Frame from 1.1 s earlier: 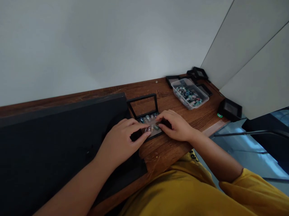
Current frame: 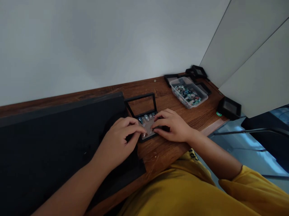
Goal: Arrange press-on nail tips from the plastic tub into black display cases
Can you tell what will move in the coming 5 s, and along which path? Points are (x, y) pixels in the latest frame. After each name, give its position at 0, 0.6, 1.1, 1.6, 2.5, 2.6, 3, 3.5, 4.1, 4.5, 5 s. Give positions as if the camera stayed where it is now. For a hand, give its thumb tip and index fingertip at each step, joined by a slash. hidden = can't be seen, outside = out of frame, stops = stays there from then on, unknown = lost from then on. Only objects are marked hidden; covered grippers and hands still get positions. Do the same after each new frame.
small glittery press-on nail tip: (144, 134) (146, 133) (145, 132) (146, 131) (146, 128) stops
left hand: (139, 129)/(144, 134) (143, 129)/(143, 126) (141, 129)/(141, 133) (142, 130)/(141, 133) (145, 130)/(146, 126) (145, 130)/(145, 127) (145, 131)/(146, 128) (146, 131)/(146, 127) (146, 130)/(145, 128) (144, 130)/(144, 127) (147, 132)/(146, 129)
right hand: (154, 130)/(152, 129) (151, 136)/(148, 132) (149, 149)/(145, 135) (149, 146)/(147, 133) (151, 145)/(145, 133) (151, 145)/(145, 132) (151, 145)/(145, 132) (152, 146)/(145, 132) (152, 139)/(146, 125) (153, 140)/(147, 127) (155, 137)/(147, 124)

